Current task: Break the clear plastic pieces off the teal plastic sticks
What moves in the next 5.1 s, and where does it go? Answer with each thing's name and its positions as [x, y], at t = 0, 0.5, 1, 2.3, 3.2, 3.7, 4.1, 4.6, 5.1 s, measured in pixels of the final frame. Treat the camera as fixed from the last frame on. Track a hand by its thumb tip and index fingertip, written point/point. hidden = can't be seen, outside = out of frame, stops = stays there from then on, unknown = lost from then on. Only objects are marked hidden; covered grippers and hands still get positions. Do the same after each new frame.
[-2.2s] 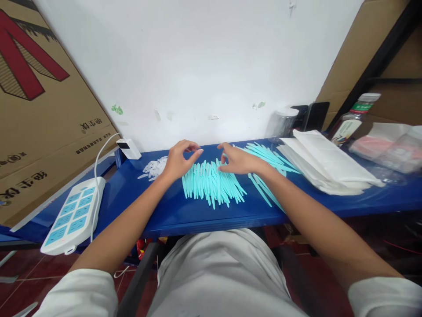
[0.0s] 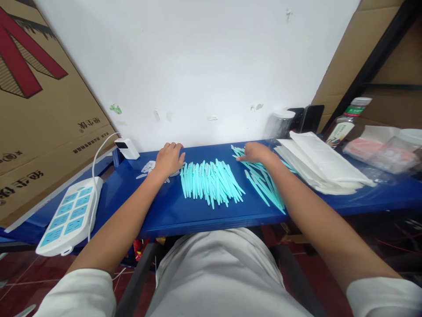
teal plastic stick: hidden [233, 153] [212, 150] [214, 153] [214, 153] [221, 151] [231, 161] hidden hidden
teal plastic stick: hidden hidden hidden [221, 160] [222, 161] [212, 152] [204, 141] [216, 150] [225, 158]
left hand: [184, 153]/[184, 149] [188, 155]/[188, 152] [195, 153]/[197, 150] [209, 160]/[211, 159] [205, 159]/[208, 158] [195, 150]/[199, 148] [189, 145]/[192, 144] [198, 151]/[201, 149] [199, 152]/[204, 149]
right hand: [239, 159]/[247, 158] [242, 156]/[244, 156] [226, 150]/[225, 153] [218, 155]/[215, 158] [216, 154]/[222, 160] [223, 153]/[230, 159] [225, 163]/[234, 165] [226, 143]/[232, 156] [219, 155]/[232, 165]

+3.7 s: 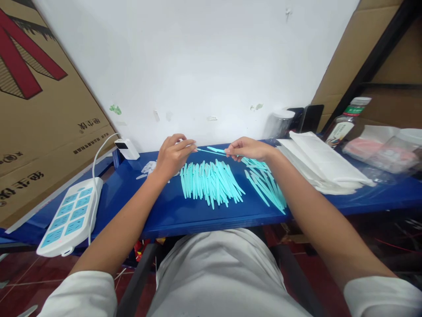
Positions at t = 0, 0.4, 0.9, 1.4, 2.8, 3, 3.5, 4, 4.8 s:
teal plastic stick: [222, 151] [231, 162] hidden hidden hidden hidden hidden hidden hidden
teal plastic stick: [212, 152] [204, 141] [216, 150] [225, 158] hidden hidden hidden hidden hidden
bunch of teal plastic sticks: hidden hidden hidden hidden hidden [245, 153] [249, 148] [246, 128] [218, 147]
left hand: [195, 151]/[199, 149] [189, 145]/[192, 144] [198, 152]/[201, 149] [199, 152]/[204, 150] [178, 158]/[172, 158] [181, 158]/[176, 157] [185, 158]/[182, 159] [190, 154]/[187, 155] [202, 152]/[200, 157]
right hand: [223, 153]/[230, 159] [226, 164]/[234, 166] [227, 143]/[232, 156] [219, 156]/[232, 166] unknown

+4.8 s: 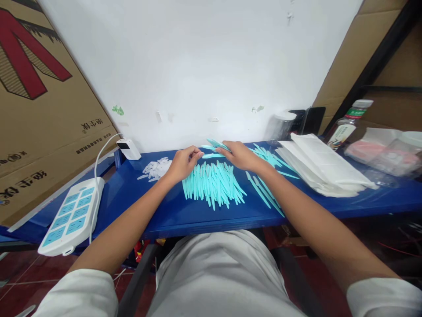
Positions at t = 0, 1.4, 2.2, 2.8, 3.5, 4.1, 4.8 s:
bunch of teal plastic sticks: [219, 148] [227, 147] [219, 156] [219, 156] [224, 156] [226, 153] [229, 154]
left hand: [203, 153]/[201, 158] [209, 160]/[210, 160] [205, 157]/[204, 160] [206, 159]/[205, 161] [183, 147]/[181, 151] stops
right hand: [216, 150]/[224, 155] [222, 144]/[232, 153] [216, 167]/[225, 164] [215, 167]/[228, 165] [222, 167]/[233, 169] [224, 162]/[231, 165] [228, 166]/[238, 165]

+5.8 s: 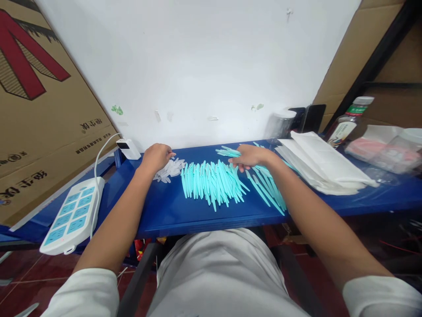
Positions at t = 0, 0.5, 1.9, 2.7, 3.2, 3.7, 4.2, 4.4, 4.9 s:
bunch of teal plastic sticks: [229, 152] [224, 153] [224, 147] [225, 144] [230, 136] [227, 140] [235, 136] [226, 148] [220, 157]
left hand: [174, 154]/[171, 156] [181, 152]/[178, 154] [204, 155]/[202, 159] [203, 158]/[201, 160] [201, 157]/[199, 162] [202, 160]/[200, 164] [204, 164]/[202, 166] [204, 164]/[202, 166] [209, 164]/[205, 167]
right hand: [229, 163]/[237, 169] [222, 163]/[231, 167] [219, 150]/[235, 158] [219, 149]/[234, 156] [223, 144]/[231, 150] [220, 156]/[222, 153] [224, 143]/[227, 152] [221, 159]/[230, 161] [217, 165]/[229, 167]

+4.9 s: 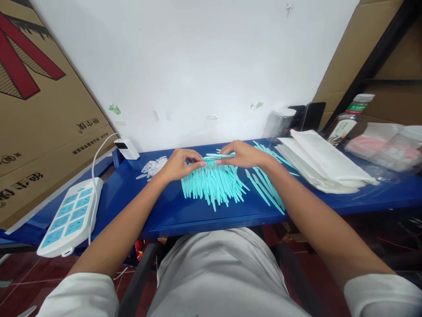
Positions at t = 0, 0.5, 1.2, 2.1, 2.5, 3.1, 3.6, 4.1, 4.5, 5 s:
bunch of teal plastic sticks: [220, 157] [219, 158] [222, 157] [223, 154] [224, 153] [224, 154] [219, 159] [222, 146] [227, 139] [219, 155]
teal plastic stick: hidden hidden hidden hidden hidden hidden hidden [211, 153] [219, 157] [226, 165]
left hand: [208, 164]/[205, 166] [210, 168]/[207, 169] [195, 161]/[191, 162] [181, 158]/[176, 161] [181, 157]/[175, 161] [173, 160]/[167, 161] [209, 160]/[208, 163] [200, 150]/[196, 157] [203, 153]/[199, 159] [207, 159]/[206, 164]
right hand: [217, 165]/[229, 167] [215, 168]/[231, 165] [220, 165]/[237, 163] [224, 163]/[232, 168] [230, 160]/[236, 163] [223, 164]/[237, 167] [216, 169]/[223, 173] [218, 147]/[223, 160] [225, 140]/[225, 151] [216, 159]/[230, 165]

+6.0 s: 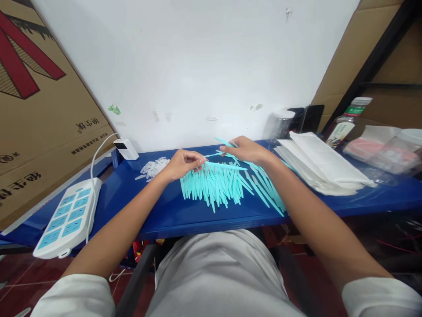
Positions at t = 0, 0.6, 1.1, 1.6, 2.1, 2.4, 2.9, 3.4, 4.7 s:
bunch of teal plastic sticks: [226, 144] [226, 143] [222, 157] [219, 164] [224, 154] stops
teal plastic stick: [226, 166] [220, 161] [215, 162] [214, 166] [239, 176] hidden hidden hidden hidden
clear plastic cap: hidden hidden hidden [204, 165] [186, 150] [190, 155] [190, 156] hidden hidden
left hand: [206, 161]/[206, 164] [202, 157]/[200, 161] [203, 159]/[202, 164] [207, 163]/[205, 167] [187, 148]/[184, 152] [191, 152]/[188, 156] [191, 153]/[188, 157] [177, 156]/[172, 157] [192, 157]/[187, 164]
right hand: [220, 148]/[229, 157] [219, 147]/[224, 155] [215, 168]/[220, 168] [213, 171]/[218, 172] [221, 162]/[230, 166] [221, 164]/[231, 169] [221, 167]/[236, 174] [217, 168]/[227, 171] [221, 164]/[233, 169]

